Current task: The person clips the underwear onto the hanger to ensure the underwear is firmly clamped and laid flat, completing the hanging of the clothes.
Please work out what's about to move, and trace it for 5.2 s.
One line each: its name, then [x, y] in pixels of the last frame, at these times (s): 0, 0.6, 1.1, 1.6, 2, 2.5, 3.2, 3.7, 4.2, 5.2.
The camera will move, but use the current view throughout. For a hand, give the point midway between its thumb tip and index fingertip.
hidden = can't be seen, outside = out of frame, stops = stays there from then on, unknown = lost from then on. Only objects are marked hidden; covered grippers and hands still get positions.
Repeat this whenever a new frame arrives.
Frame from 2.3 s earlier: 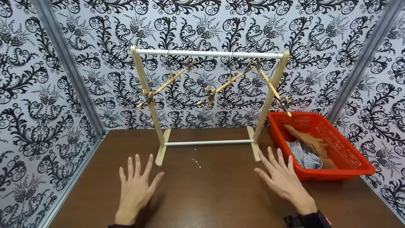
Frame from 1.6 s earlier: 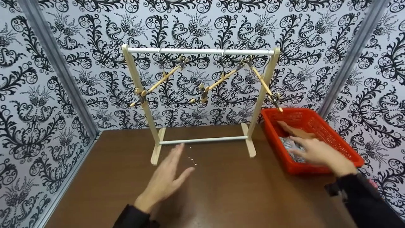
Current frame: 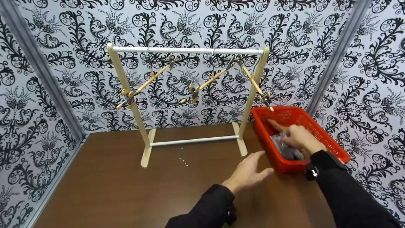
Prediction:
striped underwear: [287, 147] [250, 131] [225, 161] [217, 191] [209, 196] [207, 199] [208, 195] [209, 192] [204, 190] [204, 188]
left hand: [270, 162] [249, 143] [219, 165] [198, 181] [202, 188] [203, 188] [191, 178] [175, 178] [155, 168] [160, 161]
right hand: [279, 138] [266, 106] [249, 129] [243, 185] [207, 179] [203, 194] [217, 188] [235, 180] [243, 170] [245, 154]

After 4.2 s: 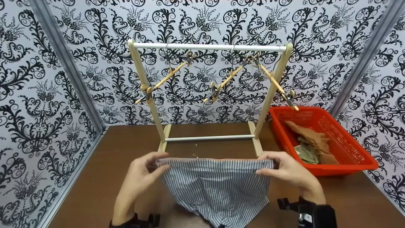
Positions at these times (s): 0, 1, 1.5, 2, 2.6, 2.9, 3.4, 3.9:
left hand: [170, 163] [175, 157] [179, 158] [190, 157] [200, 184] [196, 186] [198, 182] [200, 192]
right hand: [259, 171] [261, 155] [257, 155] [248, 158] [240, 185] stops

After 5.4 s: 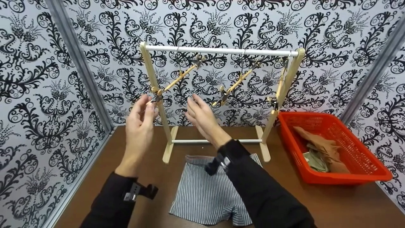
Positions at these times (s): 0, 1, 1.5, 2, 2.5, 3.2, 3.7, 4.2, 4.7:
wooden clip hanger: [178, 79] [175, 78] [179, 90] [185, 119] [196, 142] [207, 167] [208, 175] [210, 161] [221, 155]
left hand: [151, 101] [163, 106] [171, 130] [185, 159] [173, 149] [176, 142] [183, 152] [176, 148] [186, 150]
right hand: [193, 98] [176, 81] [179, 99] [187, 127] [201, 150] [218, 180] [224, 185] [240, 156] [256, 151]

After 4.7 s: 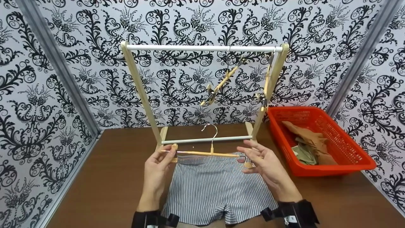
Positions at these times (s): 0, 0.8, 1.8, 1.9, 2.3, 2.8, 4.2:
striped underwear: [217, 189] [217, 189] [217, 189] [217, 189] [217, 189] [217, 189] [206, 187]
left hand: [175, 151] [189, 150] [189, 149] [190, 149] [190, 150] [184, 149] [183, 160]
right hand: [245, 148] [247, 146] [240, 146] [241, 146] [242, 147] [232, 141] [193, 153]

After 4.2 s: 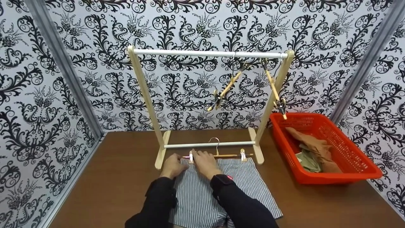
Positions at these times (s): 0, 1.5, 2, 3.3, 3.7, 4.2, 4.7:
left hand: [185, 165] [189, 168] [189, 168] [188, 164] [187, 162] [185, 162] [183, 156]
right hand: [196, 158] [190, 158] [191, 154] [191, 157] [189, 158] [192, 152] [220, 146]

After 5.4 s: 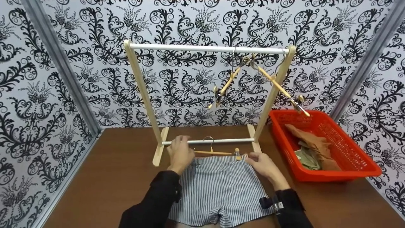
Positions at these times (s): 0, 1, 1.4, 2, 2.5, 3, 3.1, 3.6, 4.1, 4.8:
striped underwear: [217, 189] [227, 187] [227, 188] [226, 189] [226, 188] [226, 188] [226, 189] [226, 188] [226, 188] [222, 188]
left hand: [191, 146] [236, 152] [237, 159] [239, 153] [243, 146] [242, 144] [241, 143] [240, 141] [242, 145] [238, 149]

